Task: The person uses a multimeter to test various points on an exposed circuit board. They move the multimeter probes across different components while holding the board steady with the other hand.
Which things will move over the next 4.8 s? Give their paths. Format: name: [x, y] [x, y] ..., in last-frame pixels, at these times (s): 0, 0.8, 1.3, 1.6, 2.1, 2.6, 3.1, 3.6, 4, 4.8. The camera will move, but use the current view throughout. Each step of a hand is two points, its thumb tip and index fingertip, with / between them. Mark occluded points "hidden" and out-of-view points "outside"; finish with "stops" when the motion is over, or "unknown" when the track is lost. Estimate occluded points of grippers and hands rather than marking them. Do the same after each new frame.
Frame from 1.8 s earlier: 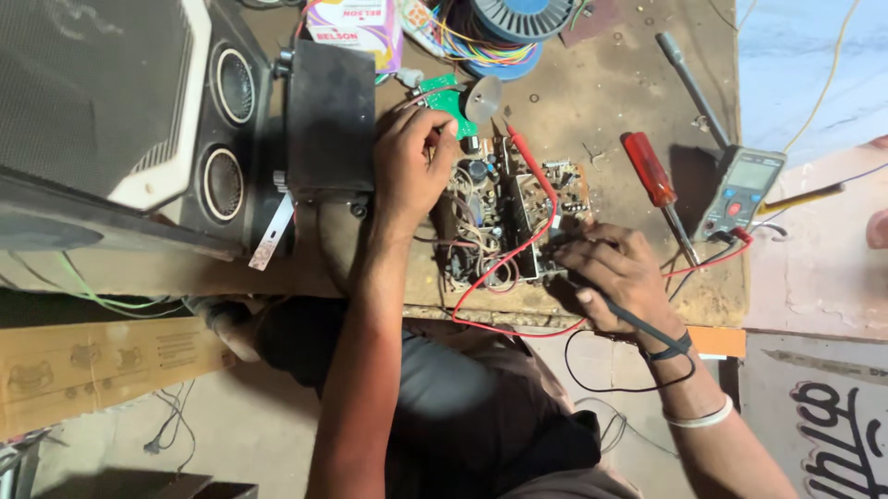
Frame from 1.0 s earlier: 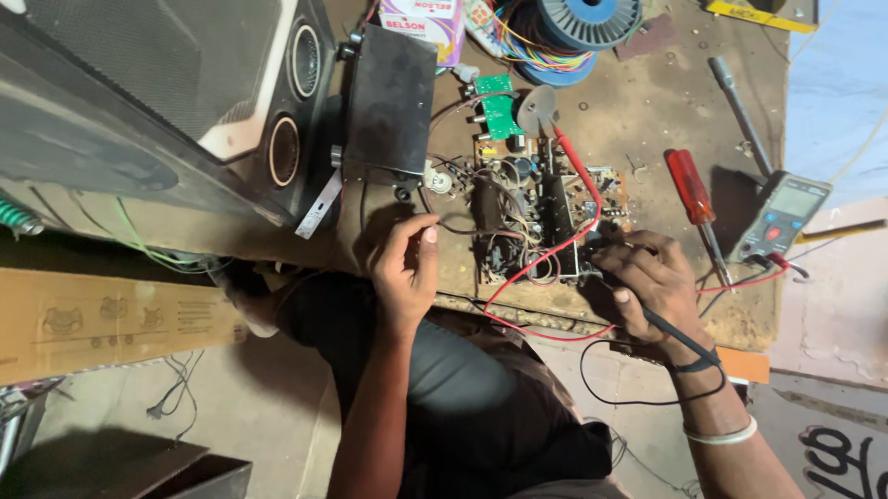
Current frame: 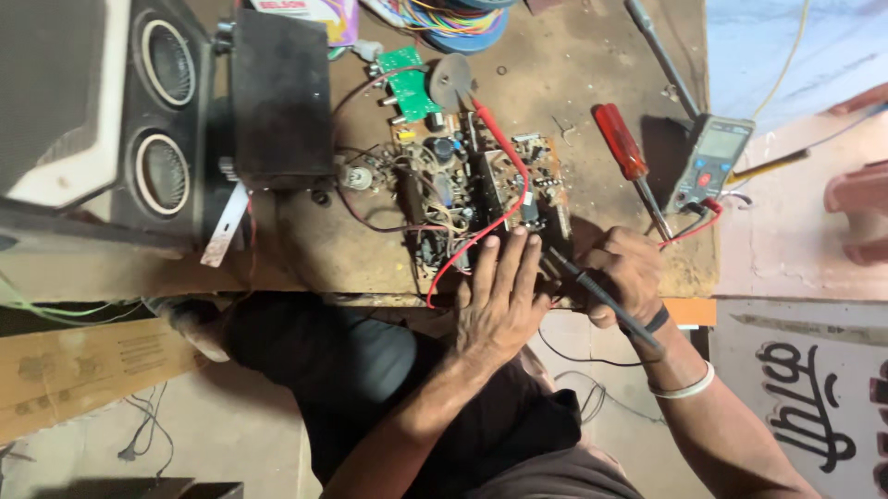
black multimeter probe: [602, 295] [629, 217] [622, 264] [642, 280] [646, 281] [643, 269] [630, 241] [617, 320] [600, 336] [604, 329]
left hand: [543, 286]/[532, 241] [538, 281]/[514, 248] [536, 279]/[507, 249] [535, 277]/[505, 250] [535, 277]/[505, 251] [533, 274]/[506, 249] [534, 274]/[505, 250] [527, 279]/[503, 253] [532, 274]/[505, 251] [521, 285]/[504, 252]
right hand: [593, 300]/[588, 259] [605, 209]/[617, 200] [591, 273]/[587, 264] [616, 280]/[618, 270] [635, 279]/[627, 273] [626, 266]/[619, 266] [605, 243]/[616, 247] [585, 295]/[596, 294] [585, 313]/[590, 303] [568, 296]/[566, 285]

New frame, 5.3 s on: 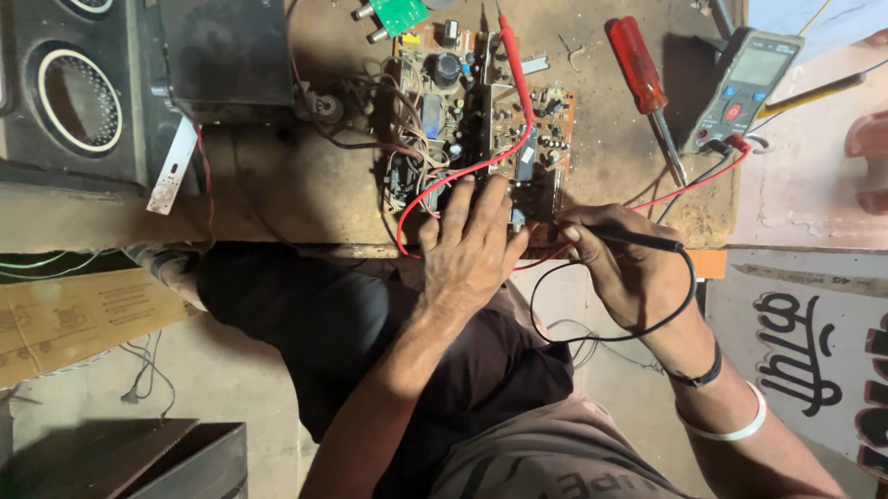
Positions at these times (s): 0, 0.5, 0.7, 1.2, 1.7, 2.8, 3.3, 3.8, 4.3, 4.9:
black multimeter probe: [624, 237] [607, 259] [603, 263] [599, 272] [599, 270] [592, 297] [592, 289] stops
red multimeter probe: [516, 67] [516, 67] [516, 67] [516, 67] [520, 53] [575, 25] [561, 25] [561, 23] [563, 23] [566, 18]
left hand: [523, 231]/[502, 195] [527, 239]/[500, 200] [537, 234]/[497, 201] [537, 233]/[495, 202] [538, 231]/[495, 199] [529, 241]/[491, 213] [530, 236]/[491, 207] stops
right hand: [574, 232]/[567, 218] [570, 260]/[576, 211] [577, 263]/[583, 203] [613, 183]/[604, 145] [530, 63]/[526, 27] [562, 11]/[557, 49] [546, 16]/[534, 48] [543, 18]/[531, 45] [548, 17]/[538, 51] [551, 14]/[541, 46]

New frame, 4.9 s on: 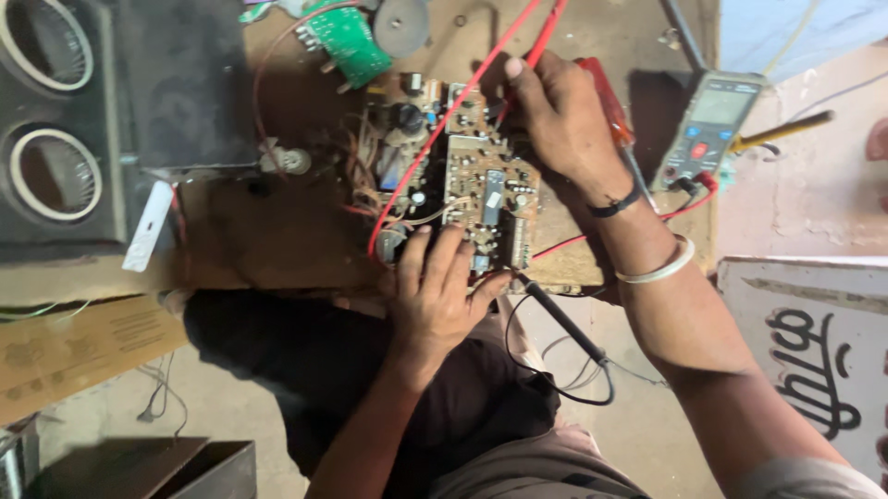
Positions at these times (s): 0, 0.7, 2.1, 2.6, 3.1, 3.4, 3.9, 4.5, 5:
black multimeter probe: [563, 320] [560, 324] [576, 306] stops
red multimeter probe: [533, 60] [526, 64] [527, 64] [533, 82] [542, 75] [564, 64] [536, 93] [534, 118] [529, 123]
right hand: [513, 61]/[507, 89] [504, 67]/[506, 90] [506, 71]/[504, 98] [514, 90]/[528, 118] [523, 89]/[517, 111] [543, 75]/[543, 93] [519, 104]/[534, 115] [516, 129]/[514, 139] [512, 136]/[508, 141]

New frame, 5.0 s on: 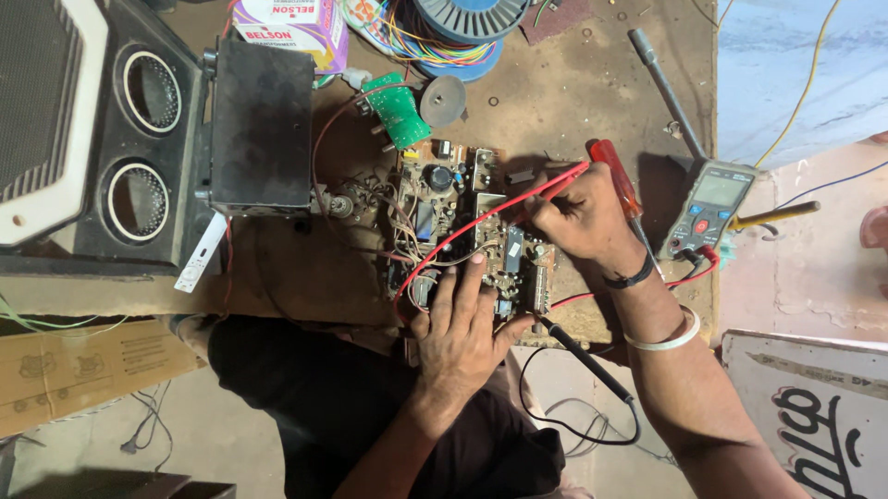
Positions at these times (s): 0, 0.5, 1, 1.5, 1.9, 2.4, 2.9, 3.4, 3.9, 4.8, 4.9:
red multimeter probe: [551, 191] [545, 199] [544, 199] [544, 198] [540, 200] [533, 242] [578, 173] [540, 207] [535, 211] [558, 181] [587, 145]
right hand: [536, 202]/[532, 206] [534, 209]/[528, 213] [532, 211]/[526, 215] [529, 207]/[524, 213] [523, 208]/[523, 214] [509, 246]/[521, 239] [527, 199]/[549, 191] [503, 234]/[524, 190] [501, 237]/[520, 189] [531, 185]/[531, 167] [558, 157]/[541, 159]

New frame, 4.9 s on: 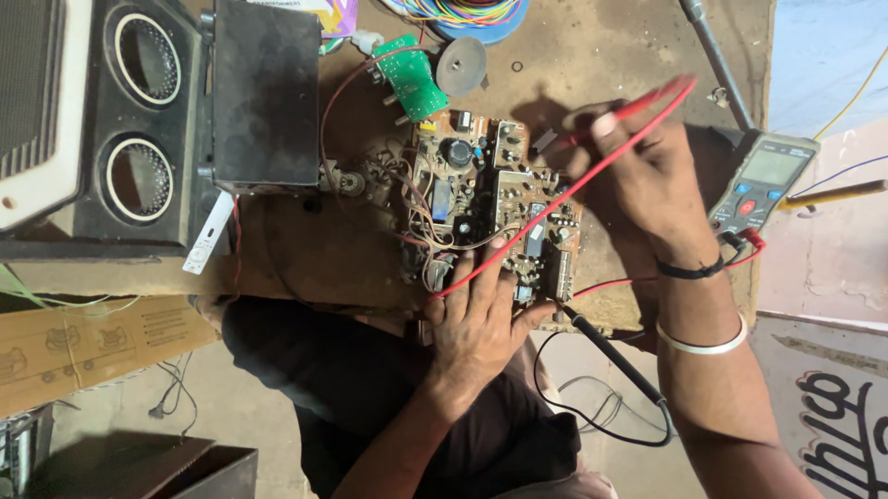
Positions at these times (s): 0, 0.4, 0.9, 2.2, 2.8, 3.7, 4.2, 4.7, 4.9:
black multimeter probe: [615, 358] [621, 361] [620, 358] [625, 365] [617, 366] [609, 375] stops
red multimeter probe: [624, 114] [575, 151] [564, 173] [551, 175] [619, 129] [581, 146] [581, 143] [585, 139] [589, 139]
right hand: [592, 127]/[572, 130] [555, 161]/[547, 173] [532, 198]/[538, 186] [524, 194]/[534, 190] [588, 130]/[588, 146] [560, 152]/[560, 159] [559, 147]/[559, 156] [557, 146]/[567, 157] [562, 146]/[568, 154]

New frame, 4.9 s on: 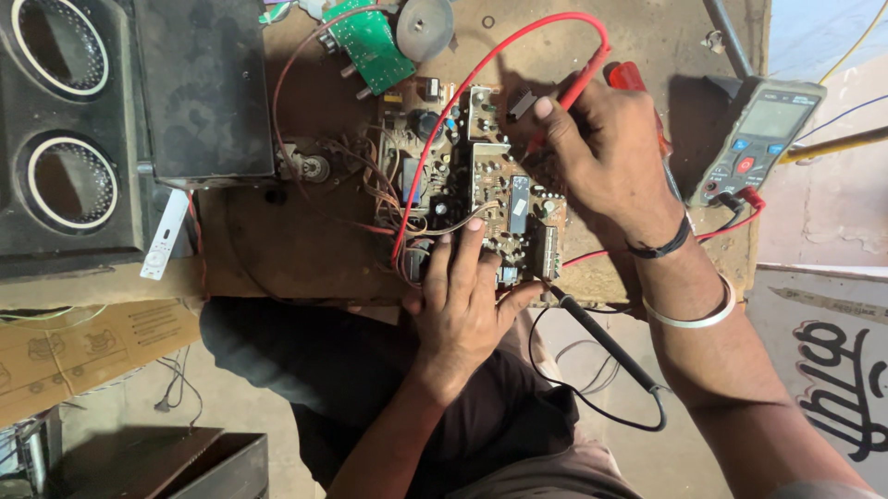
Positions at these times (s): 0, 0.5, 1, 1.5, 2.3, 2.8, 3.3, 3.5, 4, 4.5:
red multimeter probe: [572, 96] [571, 97] [559, 113] [552, 146] [563, 137] [535, 179] [534, 183] [540, 180] [541, 179] [534, 180]
right hand: [542, 106]/[551, 115] [541, 107]/[550, 115] [532, 124]/[540, 129] [520, 154]/[524, 150] [530, 146]/[538, 158] [514, 201]/[518, 193] [512, 205]/[516, 197] [514, 204]/[516, 198] [512, 191]/[524, 193] [503, 195]/[511, 193]

